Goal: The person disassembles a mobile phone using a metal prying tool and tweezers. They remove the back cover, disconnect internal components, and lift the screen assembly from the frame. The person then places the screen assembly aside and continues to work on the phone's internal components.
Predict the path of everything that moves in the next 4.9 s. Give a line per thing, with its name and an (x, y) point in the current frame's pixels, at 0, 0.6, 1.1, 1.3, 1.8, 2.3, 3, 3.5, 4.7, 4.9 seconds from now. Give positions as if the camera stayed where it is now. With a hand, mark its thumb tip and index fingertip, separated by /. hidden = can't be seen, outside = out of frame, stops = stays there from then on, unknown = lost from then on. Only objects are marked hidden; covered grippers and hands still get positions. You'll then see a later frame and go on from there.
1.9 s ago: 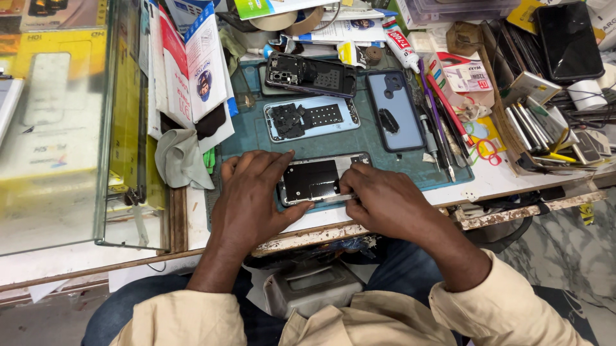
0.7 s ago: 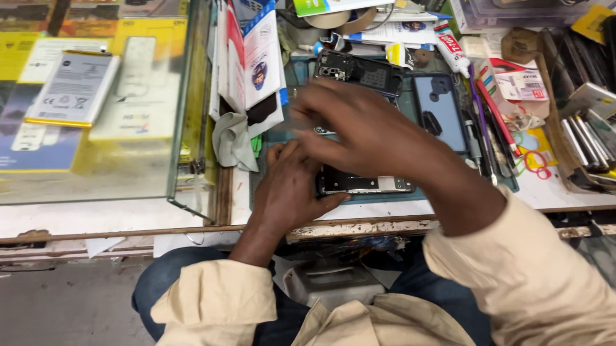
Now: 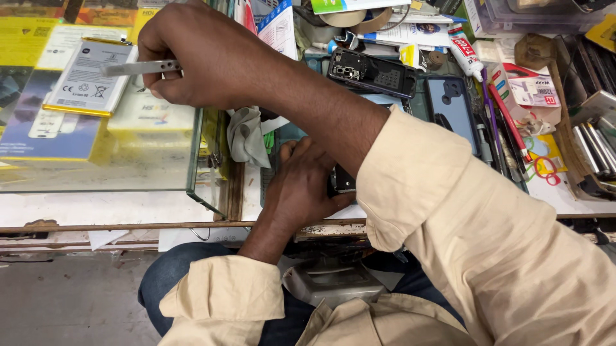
metal tweezers: (142, 67) (143, 63) (150, 71) (148, 68) (134, 70) (152, 47) (410, 132) (407, 204) (390, 196) (404, 188)
right hand: (156, 86)/(161, 77) (162, 90)/(165, 75) (157, 88)/(165, 71) (156, 81)/(157, 71) (134, 76)/(136, 60) (146, 53)/(138, 39) (394, 141)/(395, 132) (401, 204)/(397, 189) (392, 203)/(391, 189) (397, 193)/(398, 181)

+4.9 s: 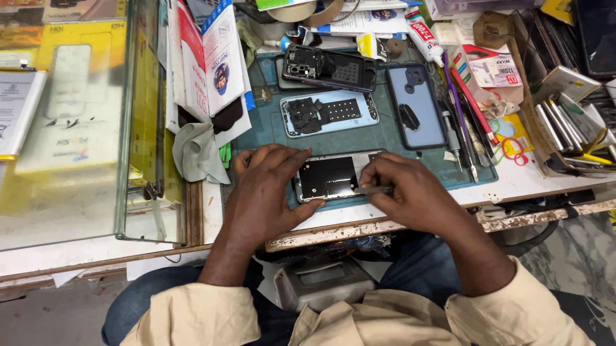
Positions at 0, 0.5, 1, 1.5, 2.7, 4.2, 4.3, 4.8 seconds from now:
metal tweezers: (373, 189) (374, 184) (367, 158) (57, 95) (496, 51) outside outside outside
right hand: (367, 196)/(367, 183) (371, 190)/(368, 179) (363, 166)/(361, 153) (89, 110)/(85, 82) (493, 53)/(488, 36) outside outside outside

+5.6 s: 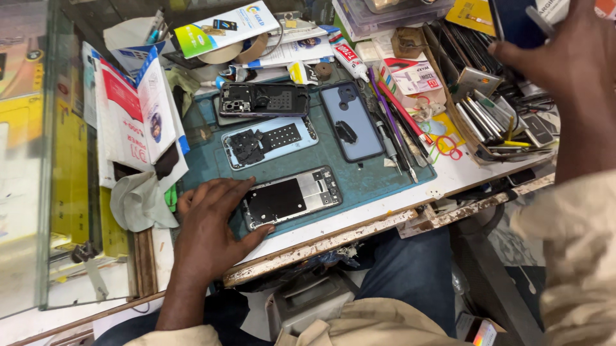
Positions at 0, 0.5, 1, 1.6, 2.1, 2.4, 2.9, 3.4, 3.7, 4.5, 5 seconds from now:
metal tweezers: (541, 22) (464, 159) (452, 151) (459, 177) (382, 194) (375, 180) (362, 189) (338, 184) (337, 187) (346, 187) (469, 157)
black smartphone with dark screen: (520, 17) (449, 140) (436, 143) stops
right hand: (495, 55)/(563, 10) (429, 165)/(486, 131) (420, 161)/(473, 138) (448, 161)/(444, 163) (355, 195)/(351, 186) (349, 176)/(347, 162) (341, 181)/(338, 166) (317, 181)/(317, 171) (316, 184)/(317, 175) (320, 180)/(321, 169) (432, 152)/(468, 134)

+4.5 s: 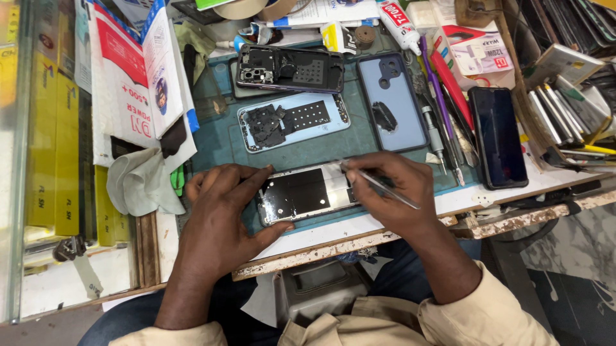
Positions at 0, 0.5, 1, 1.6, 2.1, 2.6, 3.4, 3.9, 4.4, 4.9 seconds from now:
metal tweezers: (382, 186) (543, 163) (536, 173) (545, 172) (451, 171) (448, 181) (443, 189) (440, 244) (418, 240) (362, 220)
black smartphone with dark screen: (499, 137) (499, 137) (500, 139) (503, 136) (414, 144) stops
left hand: (289, 230)/(268, 169) (287, 229)/(269, 170) (287, 231)/(268, 171) (287, 231)/(268, 174) (285, 231)/(266, 174) (287, 231)/(267, 172) (289, 234)/(266, 171) (284, 235)/(269, 170) (286, 235)/(269, 168) (287, 236)/(254, 157)
right hand: (350, 174)/(353, 161) (492, 150)/(547, 132) (483, 169)/(556, 136) (485, 160)/(548, 144) (402, 176)/(446, 155) (389, 186)/(435, 158) (383, 204)/(432, 172) (402, 223)/(402, 206) (391, 218)/(396, 205) (333, 208)/(334, 192)

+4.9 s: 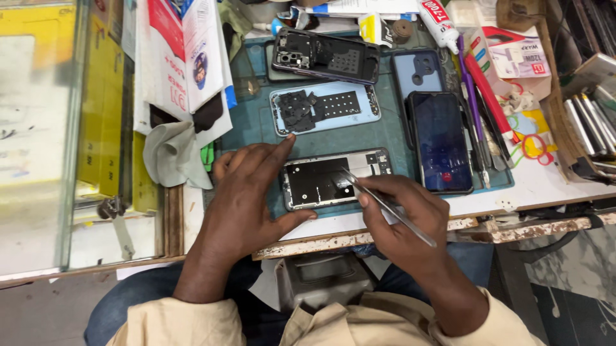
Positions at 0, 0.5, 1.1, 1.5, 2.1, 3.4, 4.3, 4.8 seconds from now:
metal tweezers: (390, 209) (350, 186) (348, 207) (337, 182) (324, 185) (334, 189) (376, 176) (331, 177)
left hand: (313, 218)/(288, 137) (302, 218)/(271, 157) (305, 232)/(272, 157) (299, 222)/(270, 163) stops
right hand: (362, 194)/(364, 179) (323, 179)/(325, 164) (318, 203)/(318, 192) (307, 176)/(307, 164) (296, 181)/(297, 168) (308, 176)/(315, 168) (347, 166)/(350, 161) (305, 172)/(310, 167)

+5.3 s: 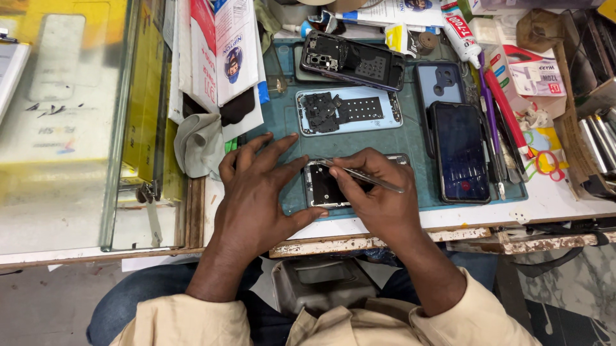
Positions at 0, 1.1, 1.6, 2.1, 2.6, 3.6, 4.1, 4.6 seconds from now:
metal tweezers: (364, 177) (377, 187) (377, 189) (379, 190) (389, 189) (503, 187) (488, 180) (499, 164)
left hand: (321, 218)/(303, 161) (318, 165)/(314, 160) (318, 161)/(313, 169) (292, 164)/(282, 164) (42, 121)/(18, 109) (340, 215)/(327, 172) (338, 215)/(319, 166) (335, 214)/(315, 166)
right hand: (334, 171)/(339, 168) (349, 171)/(353, 163) (351, 173)/(355, 166) (350, 173)/(356, 167) (359, 175)/(364, 165) (487, 175)/(491, 158) (432, 185)/(501, 142) (445, 174)/(520, 122)

